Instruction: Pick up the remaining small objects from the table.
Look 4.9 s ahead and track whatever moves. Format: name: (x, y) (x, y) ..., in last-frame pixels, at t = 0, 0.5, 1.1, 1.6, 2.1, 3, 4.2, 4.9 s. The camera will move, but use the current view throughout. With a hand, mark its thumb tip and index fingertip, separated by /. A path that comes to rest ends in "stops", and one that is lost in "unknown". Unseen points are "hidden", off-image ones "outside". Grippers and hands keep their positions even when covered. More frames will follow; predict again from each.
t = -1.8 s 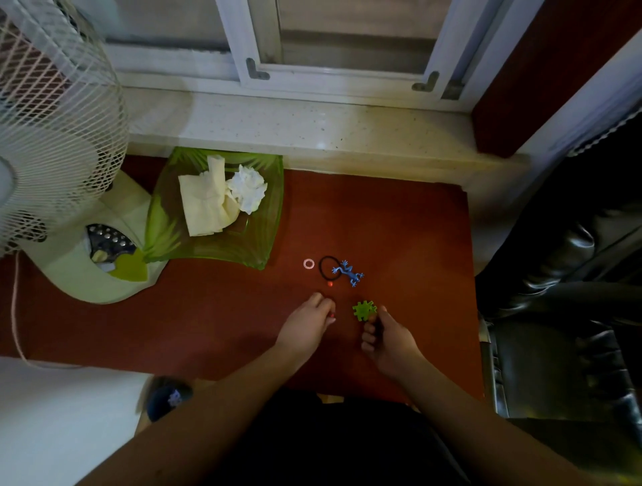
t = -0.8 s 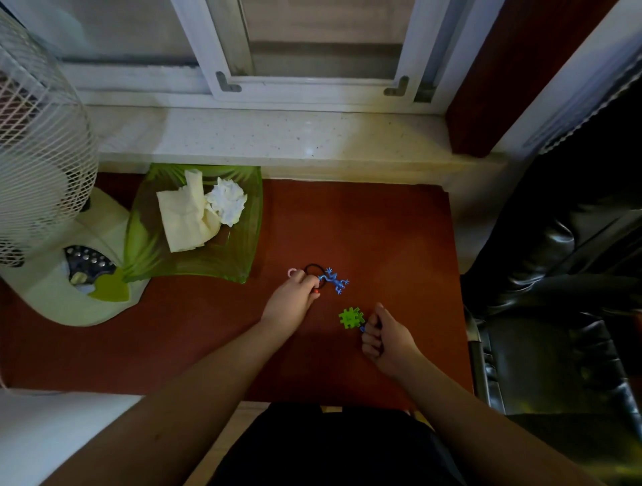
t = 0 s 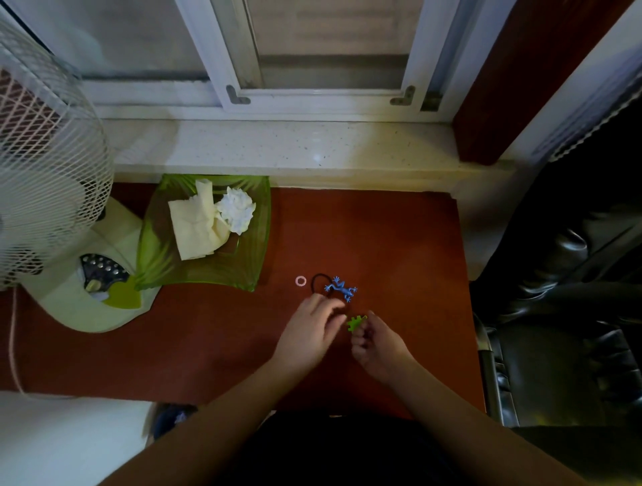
green gear-shaped toy piece: (355, 323) (355, 323) (355, 323) (355, 323) (355, 323) (360, 321) hidden (367, 296)
blue gear-shaped toy piece: (374, 338) (374, 338) (374, 338) (378, 340) (388, 339) hidden hidden hidden
blue and white toy figure: (341, 289) (341, 289) (341, 289) (343, 287) (340, 292) (309, 290) (309, 300) (365, 307)
black hair tie: (322, 285) (322, 285) (309, 307) hidden hidden (299, 317) (291, 337) hidden
left hand: (342, 316)/(342, 303) (319, 292)/(314, 274) (304, 306)/(316, 297) (347, 293)/(342, 274) (340, 296)/(326, 289) (307, 287)/(313, 294) (307, 298)/(311, 311) (370, 310)/(355, 312)
right hand: (366, 312)/(361, 324) (387, 319)/(387, 340) (401, 322)/(391, 330) (366, 352)/(381, 328) (377, 334)/(386, 348) (348, 321)/(371, 311) (371, 308)/(378, 311) (366, 291)/(353, 299)

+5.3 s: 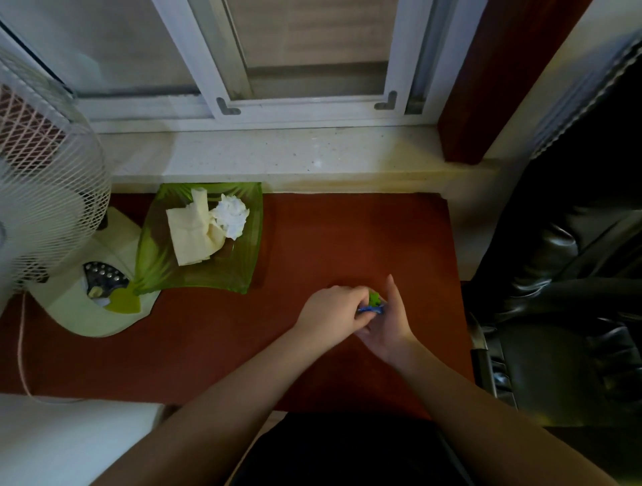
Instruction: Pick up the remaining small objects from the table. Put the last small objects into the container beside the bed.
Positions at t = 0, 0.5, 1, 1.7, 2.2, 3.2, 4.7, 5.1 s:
green gear-shaped toy piece: (374, 298) (399, 294) (405, 297) (445, 305) (565, 460) outside outside outside
blue gear-shaped toy piece: hidden hidden (407, 308) (436, 323) (535, 469) outside outside outside
blue and white toy figure: (371, 310) (397, 305) (397, 300) (426, 313) (529, 448) outside outside outside
black hair tie: hidden hidden (347, 289) (369, 307) (468, 464) outside outside outside
left hand: (375, 306)/(366, 298) (366, 264)/(372, 278) (344, 289)/(352, 271) (363, 303)/(374, 291) (457, 386)/(466, 388) outside outside outside
right hand: (381, 275)/(350, 292) (402, 274)/(388, 287) (393, 280)/(395, 288) (422, 295)/(422, 299) (537, 427)/(540, 431) outside outside outside

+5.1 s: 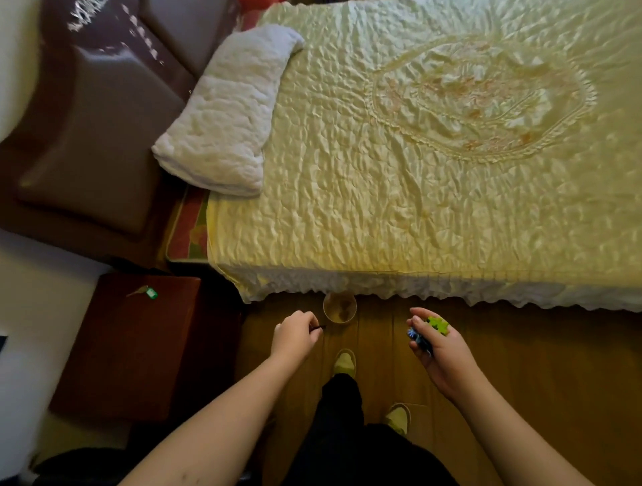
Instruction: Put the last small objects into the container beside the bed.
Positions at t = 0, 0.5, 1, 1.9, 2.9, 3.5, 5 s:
green gear-shaped toy piece: (437, 325) (397, 279) (414, 303) (487, 305) outside hidden outside
blue gear-shaped toy piece: (424, 345) (389, 292) (405, 316) (470, 319) outside outside hidden
blue and white toy figure: (413, 335) (381, 286) (399, 309) (462, 309) outside outside outside
black hair tie: (318, 328) (330, 295) (337, 298) hidden hidden hidden hidden
left hand: (321, 325)/(317, 324) (332, 296)/(331, 293) (336, 301)/(336, 297) (365, 293)/(362, 297) outside outside outside
right hand: (414, 320)/(409, 311) (383, 274)/(381, 269) (400, 300)/(398, 296) (464, 298)/(464, 291) outside unknown

